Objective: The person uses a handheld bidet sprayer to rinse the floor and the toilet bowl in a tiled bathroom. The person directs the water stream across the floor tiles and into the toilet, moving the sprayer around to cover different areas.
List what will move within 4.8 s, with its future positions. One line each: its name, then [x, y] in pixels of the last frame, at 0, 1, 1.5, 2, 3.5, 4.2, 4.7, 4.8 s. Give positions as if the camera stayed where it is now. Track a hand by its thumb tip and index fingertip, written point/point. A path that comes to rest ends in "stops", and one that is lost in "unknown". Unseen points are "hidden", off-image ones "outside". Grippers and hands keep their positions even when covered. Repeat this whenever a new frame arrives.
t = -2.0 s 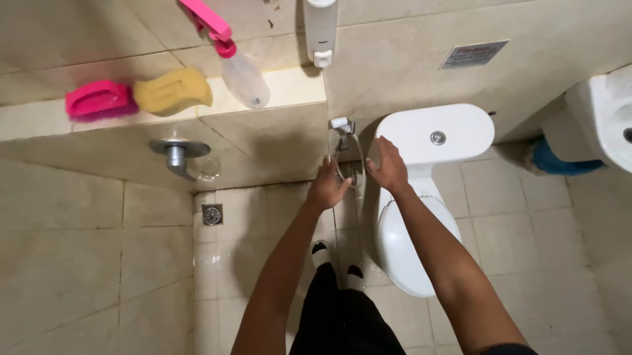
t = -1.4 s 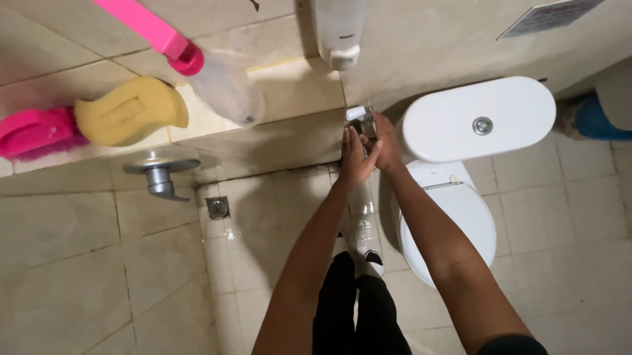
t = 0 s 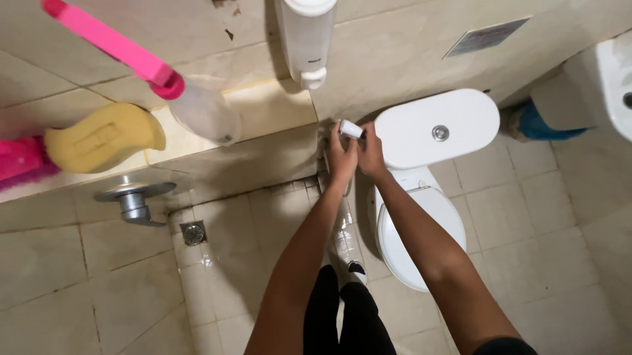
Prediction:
white handheld bidet sprayer: [351, 129] outside outside outside outside outside outside outside
left hand: [354, 137]/[338, 120] [342, 310]/[333, 305] outside outside outside outside outside outside
right hand: [352, 137]/[360, 129] [342, 323]/[343, 311] outside outside outside outside outside outside

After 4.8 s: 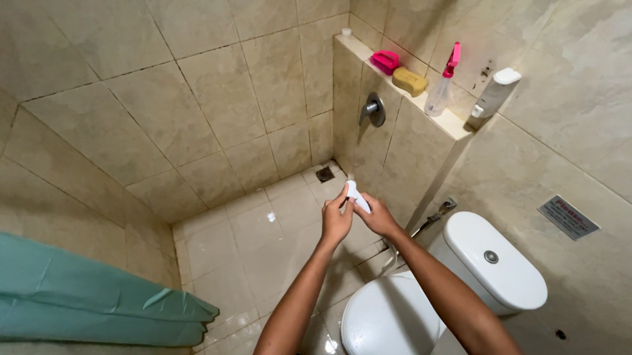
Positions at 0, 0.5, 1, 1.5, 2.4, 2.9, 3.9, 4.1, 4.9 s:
white handheld bidet sprayer: [357, 195] [364, 204] [371, 209] [363, 210] [339, 207] [339, 203] [333, 208] [332, 209] [331, 218]
left hand: [352, 200]/[346, 183] [360, 206]/[355, 191] [366, 211]/[363, 195] [359, 213]/[354, 196] [337, 209]/[327, 196] [335, 204]/[326, 191] [328, 209]/[318, 197] [327, 210]/[318, 198] [326, 217]/[317, 208]
right hand: [353, 205]/[354, 198] [361, 212]/[362, 209] [367, 217]/[369, 214] [360, 219]/[360, 212] [336, 219]/[339, 213] [336, 215]/[335, 203] [330, 222]/[328, 207] [330, 222]/[328, 208] [329, 230]/[327, 219]

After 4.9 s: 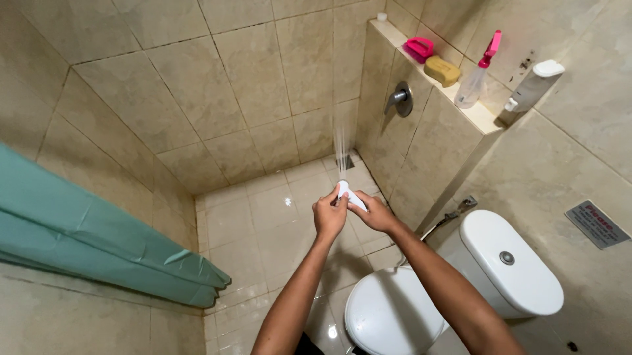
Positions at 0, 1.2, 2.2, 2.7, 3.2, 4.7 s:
white handheld bidet sprayer: [351, 195] [375, 200] [375, 203] [379, 202] [384, 201] [454, 215]
left hand: [346, 193]/[338, 184] [371, 196]/[364, 187] [371, 199]/[365, 187] [374, 199]/[368, 188] [381, 197]/[375, 186] [453, 211]/[448, 197]
right hand: [348, 206]/[346, 196] [371, 208]/[371, 202] [370, 211]/[372, 202] [374, 210]/[375, 202] [379, 209]/[381, 202] [445, 224]/[450, 214]

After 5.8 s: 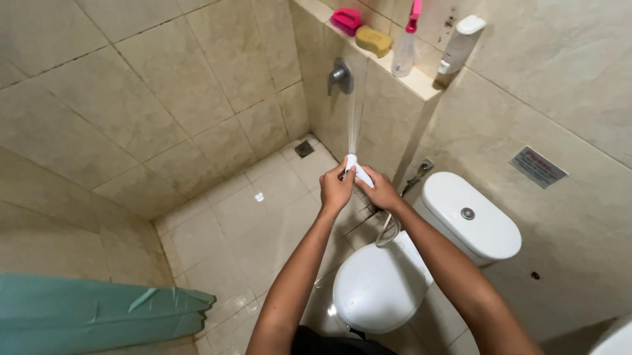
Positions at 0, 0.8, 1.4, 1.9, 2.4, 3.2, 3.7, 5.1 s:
white handheld bidet sprayer: [358, 171] [334, 165] [332, 165] [325, 167] [325, 167] [338, 169] [372, 177] [428, 176]
left hand: [354, 167]/[346, 157] [329, 166]/[320, 154] [329, 171]/[319, 154] [322, 171]/[311, 156] [321, 171]/[312, 155] [333, 172]/[326, 157] [368, 179]/[362, 163] [426, 176]/[416, 163]
right hand: [355, 179]/[355, 168] [332, 176]/[331, 164] [330, 178]/[331, 166] [324, 177]/[323, 166] [324, 176]/[323, 167] [336, 180]/[338, 171] [369, 186]/[369, 179] [425, 183]/[423, 177]

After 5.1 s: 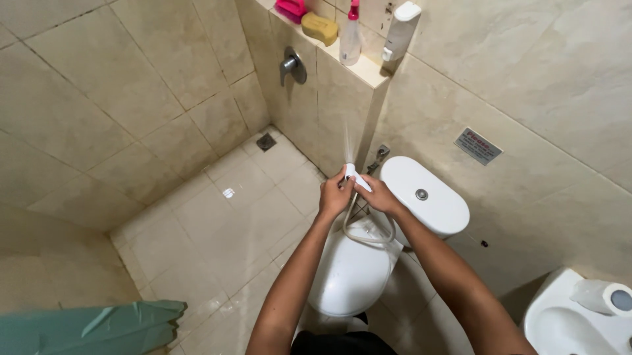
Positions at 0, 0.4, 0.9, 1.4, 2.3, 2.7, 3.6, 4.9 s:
white handheld bidet sprayer: [357, 177] [346, 175] [329, 175] [308, 179] [280, 182] [272, 183] [292, 185] [353, 186]
left hand: [354, 179]/[344, 165] [343, 176]/[333, 163] [326, 177]/[317, 164] [305, 181]/[294, 169] [277, 185]/[265, 173] [268, 187]/[257, 174] [288, 187]/[279, 176] [349, 185]/[342, 174]
right hand: [354, 185]/[353, 178] [344, 184]/[342, 177] [327, 182]/[325, 176] [306, 188]/[306, 182] [280, 193]/[280, 184] [273, 194]/[274, 185] [292, 195]/[294, 189] [351, 193]/[351, 189]

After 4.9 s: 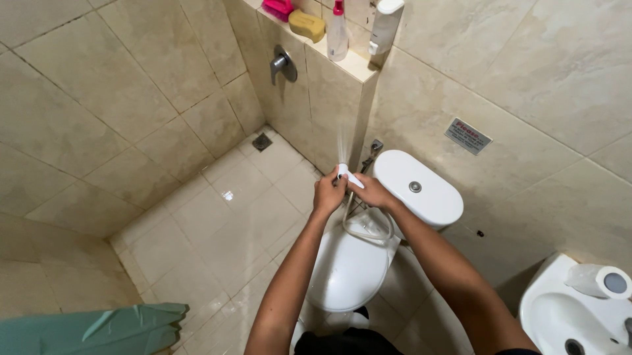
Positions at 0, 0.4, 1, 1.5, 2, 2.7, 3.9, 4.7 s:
white handheld bidet sprayer: [350, 177] [339, 177] [311, 177] [288, 182] [279, 185] [286, 188] [334, 194] [307, 191]
left hand: [346, 176]/[338, 165] [336, 177]/[328, 168] [306, 179]/[296, 169] [285, 186]/[271, 175] [276, 190]/[263, 180] [281, 191]/[271, 181] [331, 195]/[326, 184] [302, 194]/[295, 182]
right hand: [348, 183]/[347, 180] [338, 184]/[338, 184] [310, 186]/[311, 180] [288, 191]/[290, 186] [281, 195]/[282, 189] [285, 197]/[288, 193] [328, 200]/[331, 200] [303, 199]/[308, 198]

